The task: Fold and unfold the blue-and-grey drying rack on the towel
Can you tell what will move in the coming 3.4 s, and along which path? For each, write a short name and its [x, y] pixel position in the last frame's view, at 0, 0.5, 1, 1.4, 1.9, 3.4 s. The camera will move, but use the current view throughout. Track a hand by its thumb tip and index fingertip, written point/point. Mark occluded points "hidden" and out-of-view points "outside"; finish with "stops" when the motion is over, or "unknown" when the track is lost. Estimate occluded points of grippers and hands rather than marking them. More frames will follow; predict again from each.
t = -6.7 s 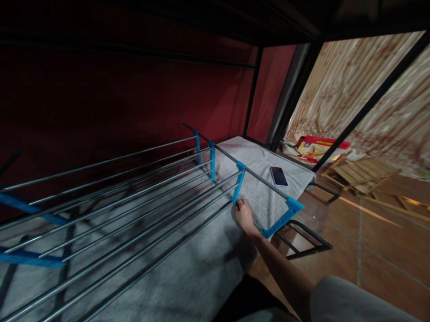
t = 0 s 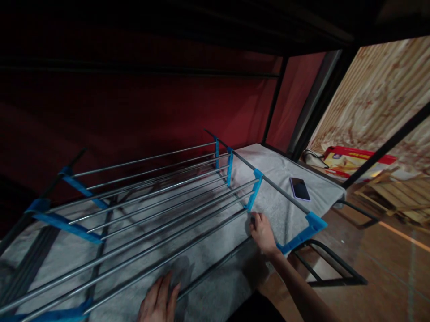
right hand: [252, 224]/[249, 216] [257, 222]/[254, 214] [253, 218]/[252, 211] [251, 215]/[250, 211] stops

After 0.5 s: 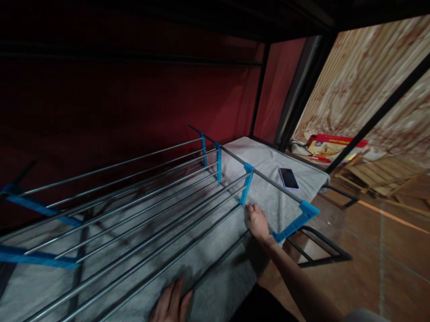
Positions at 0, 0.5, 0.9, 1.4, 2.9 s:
right hand: [250, 216]/[247, 209] [247, 213]/[245, 206] [244, 210]/[243, 206] stops

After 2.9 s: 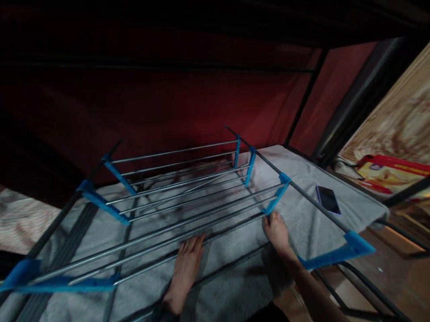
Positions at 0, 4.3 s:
blue-and-grey drying rack: [191, 206] [196, 193]
left hand: [200, 247]/[204, 236] [173, 177]/[176, 174]
right hand: [267, 218]/[268, 217] [247, 148]/[246, 152]

